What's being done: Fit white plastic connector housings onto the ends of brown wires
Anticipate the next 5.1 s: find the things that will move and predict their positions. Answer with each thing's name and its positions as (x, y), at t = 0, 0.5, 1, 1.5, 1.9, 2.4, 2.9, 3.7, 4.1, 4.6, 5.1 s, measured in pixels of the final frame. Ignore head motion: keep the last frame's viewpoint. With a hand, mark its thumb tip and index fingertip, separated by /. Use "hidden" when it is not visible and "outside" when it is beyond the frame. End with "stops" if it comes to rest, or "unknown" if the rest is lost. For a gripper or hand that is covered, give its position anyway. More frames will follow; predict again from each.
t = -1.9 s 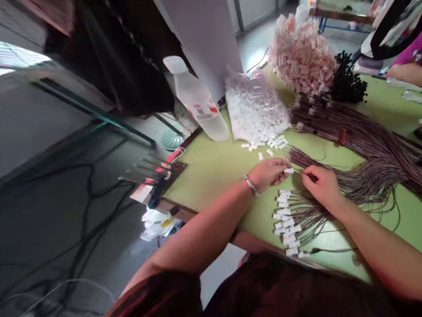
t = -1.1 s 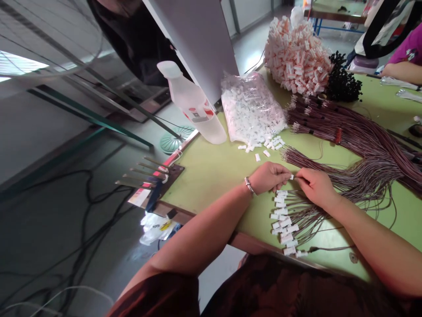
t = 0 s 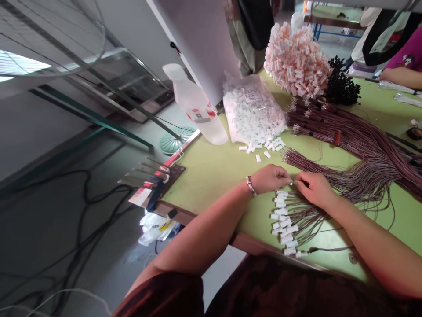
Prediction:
white plastic connector housing: (267, 154) (269, 152) (273, 154) (282, 162) (286, 164) (285, 166) (285, 163) (290, 167) (291, 172) (292, 173) (290, 186)
brown wire: hidden hidden hidden (305, 164) (302, 167) (305, 164) (307, 166) (306, 170) (304, 175) (306, 176) (305, 190)
left hand: (290, 183)/(290, 186) (272, 155)/(268, 152) (273, 157)/(276, 153) (286, 160)/(284, 160) (288, 163)/(286, 165) (286, 156)/(288, 164) (286, 161)/(288, 159) (292, 165)/(290, 167) (295, 173)/(291, 178) (295, 173)/(292, 176) (294, 189)/(293, 190)
right hand: (295, 181)/(297, 185) (299, 170)/(300, 171) (303, 165)/(300, 168) (301, 163)/(300, 164) (298, 168)/(296, 168) (299, 165)/(300, 168) (301, 167)/(303, 171) (300, 172)/(302, 175) (297, 174)/(299, 178) (297, 175)/(297, 181) (299, 174)/(299, 178)

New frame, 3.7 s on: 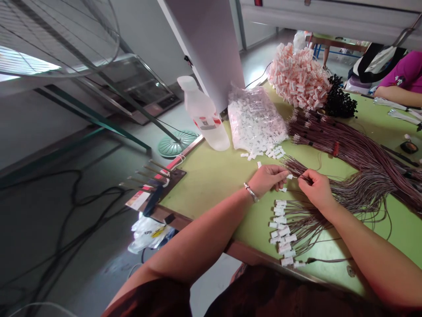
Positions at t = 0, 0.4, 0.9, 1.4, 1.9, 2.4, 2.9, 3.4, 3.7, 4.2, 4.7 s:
white plastic connector housing: (289, 176) (291, 181) (292, 182) (290, 195) (280, 199) stops
white plastic connector housing: (259, 165) (259, 165) (259, 165) (259, 165) (261, 164) (283, 173) (284, 176) (287, 178) (288, 178) (290, 176) (291, 181)
brown wire: (305, 180) (304, 185) (305, 185) (304, 199) hidden hidden hidden hidden hidden hidden hidden
left hand: (291, 174)/(289, 176) (295, 183)/(291, 187) (294, 182)/(291, 185) (293, 199)/(293, 199) (264, 166)/(263, 164) (284, 172)/(280, 171) (286, 181)/(289, 169) (290, 182)/(292, 171) (292, 181)/(293, 172) (292, 179)/(291, 175) (296, 185)/(292, 181)

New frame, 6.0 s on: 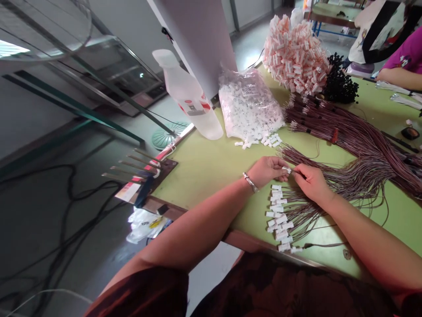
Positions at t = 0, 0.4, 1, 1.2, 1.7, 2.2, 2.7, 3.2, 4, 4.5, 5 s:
white plastic connector housing: (287, 170) (289, 169) (288, 172) (290, 172) (287, 172) (293, 174) (280, 182) stops
brown wire: (301, 174) (301, 174) (301, 175) (303, 175) (300, 175) (306, 178) (296, 187) stops
left hand: (292, 173)/(289, 169) (292, 172)/(288, 170) (292, 175)/(289, 173) (292, 172)/(289, 170) (290, 174)/(287, 172) (294, 175)/(288, 172) (276, 164)/(278, 165) unknown
right hand: (293, 173)/(293, 178) (295, 173)/(293, 176) (294, 174)/(294, 178) (294, 174)/(295, 179) (292, 174)/(290, 179) (293, 175)/(294, 181) (297, 162)/(296, 162) (297, 166)/(292, 170) (301, 169)/(299, 169) stops

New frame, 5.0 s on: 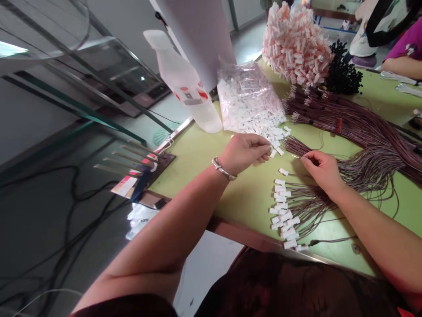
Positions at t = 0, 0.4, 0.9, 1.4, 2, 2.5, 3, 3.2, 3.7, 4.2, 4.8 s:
white plastic connector housing: (272, 152) (291, 154) (291, 157) (290, 157) (291, 161) (292, 171) (279, 172) stops
white plastic connector housing: hidden hidden hidden hidden hidden hidden hidden hidden (272, 152) (281, 146) (286, 152)
brown wire: (310, 160) (313, 162) (312, 162) (312, 162) (307, 166) (308, 174) (295, 176) stops
left hand: (272, 149)/(272, 150) (294, 150)/(292, 151) (294, 159)/(294, 155) (293, 160)/(293, 157) (295, 164)/(295, 161) (294, 176)/(297, 174) (281, 157)/(280, 156) (272, 153)/(271, 154) (273, 150)/(275, 152) (283, 145)/(285, 145) (286, 152)/(285, 148)
right hand: (303, 160)/(302, 163) (306, 160)/(305, 164) (306, 160)/(305, 164) (306, 161)/(306, 165) (300, 165)/(299, 169) (301, 163)/(300, 165) (302, 161)/(307, 160) (292, 159)/(295, 157) (296, 155)/(298, 153) (297, 153)/(301, 158) (300, 154)/(302, 160)

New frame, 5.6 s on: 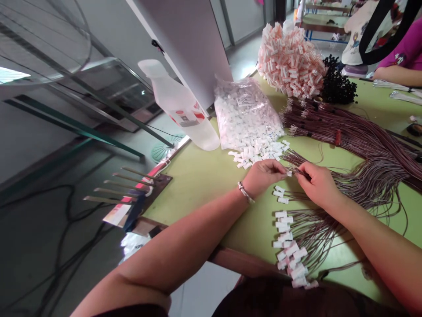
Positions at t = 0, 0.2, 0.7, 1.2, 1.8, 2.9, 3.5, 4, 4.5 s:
white plastic connector housing: (289, 173) (290, 173) (294, 220) hidden hidden hidden hidden hidden hidden
white plastic connector housing: hidden hidden (256, 171) (256, 172) (282, 167) (287, 174) stops
brown wire: (304, 175) (304, 177) (309, 217) hidden hidden hidden hidden hidden hidden
brown wire: hidden hidden hidden (302, 171) (306, 173) (302, 176) (302, 177) (303, 176) (302, 180)
left hand: (290, 177)/(283, 174) (290, 179)/(283, 175) (283, 211)/(291, 221) (255, 173)/(258, 173) (283, 169)/(281, 165) (289, 180)/(283, 175) (288, 178)/(281, 172) (289, 176)/(281, 172) (290, 184)/(286, 179)

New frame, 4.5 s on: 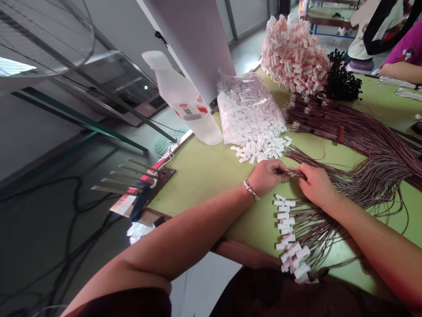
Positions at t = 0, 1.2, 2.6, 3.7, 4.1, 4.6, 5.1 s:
white plastic connector housing: (289, 172) (290, 173) (290, 174) (287, 176) (282, 199) stops
white plastic connector housing: hidden hidden hidden hidden (261, 159) (265, 161) (284, 164)
brown wire: hidden hidden hidden hidden (294, 173) (290, 173) (306, 167)
left hand: (291, 180)/(287, 175) (287, 176)/(284, 173) (290, 172)/(290, 173) (288, 183)/(290, 182) (263, 163)/(265, 167) (265, 161)/(268, 163) (286, 161)/(283, 163)
right hand: (298, 177)/(296, 179) (299, 176)/(296, 178) (298, 177)/(296, 179) (297, 172)/(298, 180) (295, 175)/(296, 178) (292, 175)/(293, 179) (298, 168)/(305, 176)

